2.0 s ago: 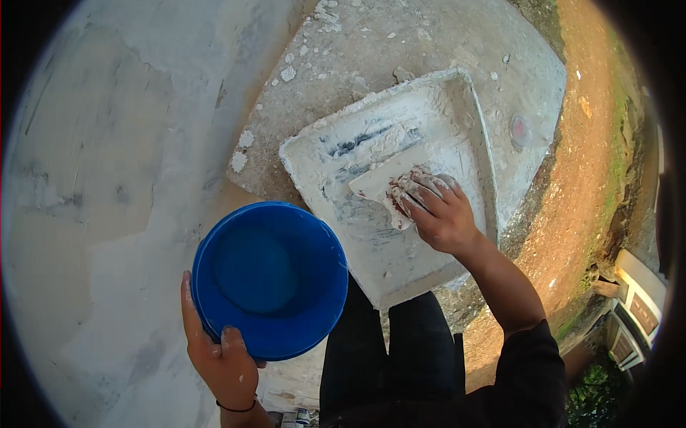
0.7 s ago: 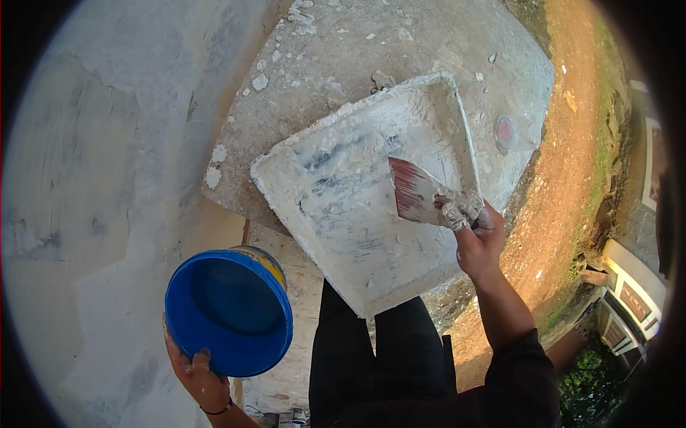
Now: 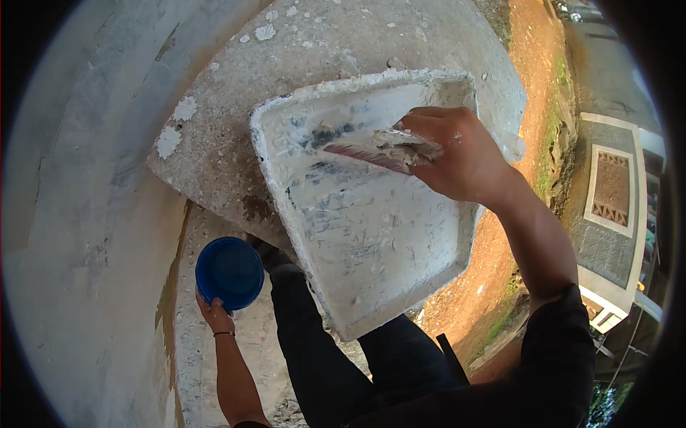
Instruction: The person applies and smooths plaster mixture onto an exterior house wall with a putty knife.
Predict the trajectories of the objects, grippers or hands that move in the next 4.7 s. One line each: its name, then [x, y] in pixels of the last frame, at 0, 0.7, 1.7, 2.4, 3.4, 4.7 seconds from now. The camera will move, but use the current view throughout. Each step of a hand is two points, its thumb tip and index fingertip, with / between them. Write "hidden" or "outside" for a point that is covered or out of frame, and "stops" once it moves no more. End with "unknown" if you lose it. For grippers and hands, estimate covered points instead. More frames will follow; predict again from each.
blue plastic bucket: [229, 274] [236, 250] [232, 273] hidden [240, 259] [240, 259]
red plaster-covered putty knife: [381, 151] [380, 192] [380, 186] [387, 193] [375, 181] [358, 193]
left hand: [219, 302]/[201, 284] [231, 275]/[215, 261] [221, 259]/[211, 247] [214, 264]/[212, 256] [305, 284]/[283, 240] [339, 265]/[303, 218]
right hand: [411, 163]/[401, 135] [416, 224]/[401, 207] [402, 227]/[393, 209] [413, 235]/[403, 218] [394, 229]/[381, 204] [385, 232]/[375, 227]

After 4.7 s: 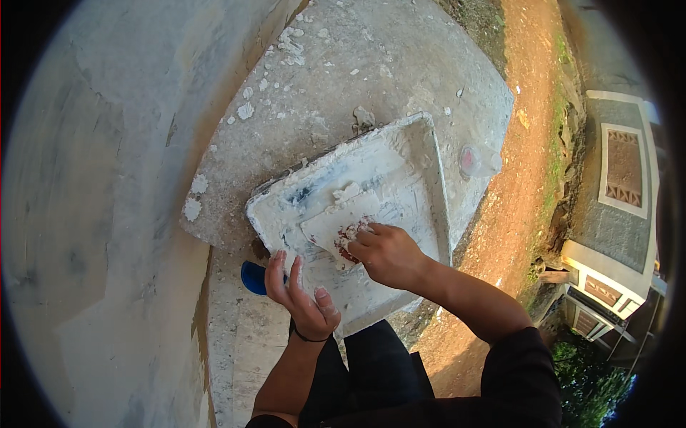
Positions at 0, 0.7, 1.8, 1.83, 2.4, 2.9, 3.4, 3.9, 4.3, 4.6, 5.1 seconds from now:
red plaster-covered putty knife: [341, 227] [377, 244] [373, 208] [373, 208] [399, 231] [373, 193] [371, 183] [368, 188] [363, 196] [360, 201] [383, 196]
left hand: [320, 289]/[294, 258] [320, 304]/[290, 270] [313, 312]/[288, 272] [315, 312]/[289, 272] [333, 295]/[315, 253] [334, 290]/[319, 263] [355, 241]/[359, 210] [348, 246]/[349, 216] [348, 258]/[346, 225] [348, 263]/[342, 228] [310, 276]/[292, 234]
right hand: [364, 256]/[356, 253] [400, 260]/[393, 249] [390, 226]/[400, 216] [390, 226]/[400, 217] [417, 244]/[420, 228] [395, 206]/[406, 183] [390, 207]/[407, 179] [381, 213]/[396, 193] [377, 220]/[392, 200] [375, 225]/[385, 207] [391, 210]/[392, 193]

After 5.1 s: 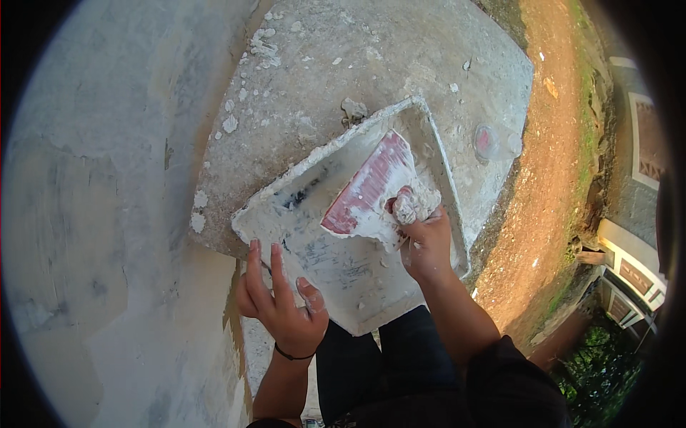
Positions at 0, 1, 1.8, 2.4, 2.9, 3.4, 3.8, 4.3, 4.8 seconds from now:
red plaster-covered putty knife: [379, 195] [377, 182] [349, 144] [356, 161] [385, 192] [342, 141] [352, 150] [370, 175] [391, 226]
left hand: [302, 283]/[278, 246] [272, 280]/[238, 253] [288, 275]/[246, 247] stops
right hand: [389, 209]/[390, 190] [397, 210]/[394, 184] [361, 163]/[373, 153] [371, 183]/[378, 176] [405, 208]/[406, 192] [357, 159]/[366, 148] [370, 174]/[376, 163] [391, 191]/[393, 182] [433, 242]/[429, 226]

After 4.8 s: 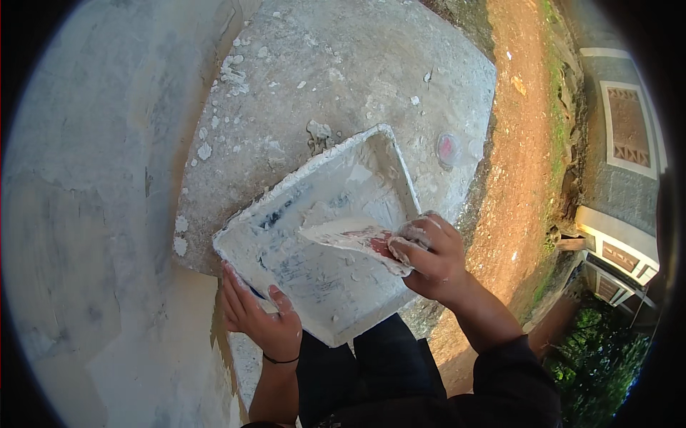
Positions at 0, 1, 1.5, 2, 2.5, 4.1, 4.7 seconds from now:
red plaster-covered putty knife: [359, 239] [360, 234] [417, 212] [412, 144] [386, 159] [420, 139] [389, 179]
left hand: [272, 290]/[229, 268] [278, 284]/[236, 264] [277, 280]/[236, 262] [278, 279]/[236, 261] [281, 276]/[237, 258] [258, 279]/[237, 256] [259, 277]/[237, 255]
right hand: [399, 250]/[394, 237] [379, 262]/[365, 247] [437, 220]/[430, 205] [416, 114]/[422, 125] [404, 122]/[408, 139] [429, 114]/[449, 125] [405, 155]/[425, 162]

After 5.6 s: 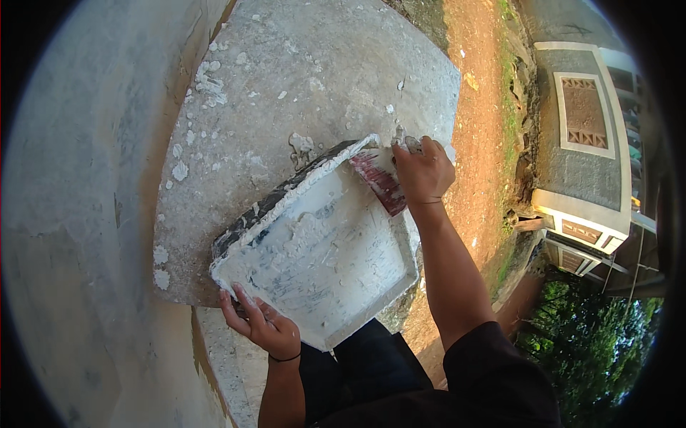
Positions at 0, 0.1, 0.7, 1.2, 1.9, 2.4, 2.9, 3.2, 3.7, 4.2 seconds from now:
red plaster-covered putty knife: [383, 177] [385, 177] [423, 160] [463, 222] [437, 210] [442, 222] [401, 252] [401, 250] [393, 252] [393, 261]
left hand: [258, 301]/[233, 285] [259, 301]/[234, 284] [256, 299]/[227, 283] [260, 299]/[220, 291] [300, 312]/[272, 304] [338, 298]/[322, 283] [383, 258]/[384, 234] [388, 254]/[385, 229] [397, 260]/[387, 244] [404, 271]/[384, 256]
right hand: [395, 148]/[417, 155] [396, 147]/[419, 154] [444, 137]/[455, 152] [454, 167]/[440, 197] [459, 184]/[439, 188] [440, 229]/[446, 221] [413, 273]/[416, 263] [415, 264]/[421, 253] [410, 267]/[413, 255] [408, 279]/[412, 264]

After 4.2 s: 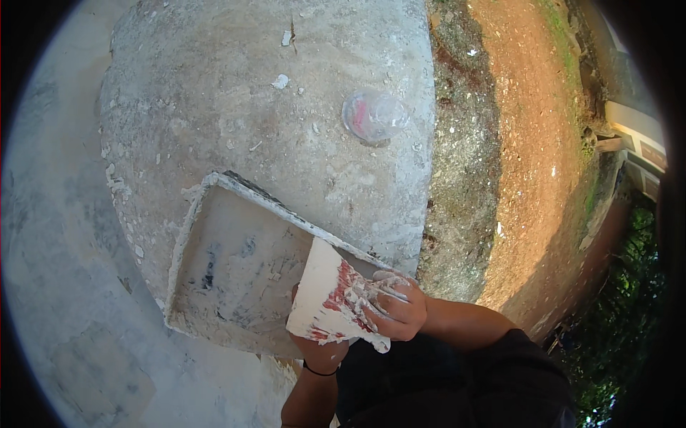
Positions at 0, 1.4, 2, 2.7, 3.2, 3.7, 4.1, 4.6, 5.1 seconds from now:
red plaster-covered putty knife: [332, 297] [329, 283] [321, 275] [314, 280] [311, 270] [309, 284] [267, 269] [245, 242] [257, 259]
rectangular plaster tray: [257, 270] [257, 270] [257, 270] [257, 270] [257, 270] [257, 270] [257, 270] [253, 285] [259, 280]
left hand: [352, 307]/[326, 288] [336, 301]/[316, 280] [326, 301]/[305, 279] [325, 312]/[291, 287] [319, 295]/[287, 271] [301, 320]/[280, 295] [226, 360]/[204, 347] [232, 370]/[216, 355] [233, 365]/[221, 350]
right hand: [365, 312]/[355, 303] [365, 296]/[356, 281] [361, 297]/[351, 278] [355, 293]/[347, 279] [353, 286]/[345, 268] [357, 311]/[335, 289] [292, 303]/[276, 291] [277, 266]/[255, 251] [289, 282]/[267, 266]

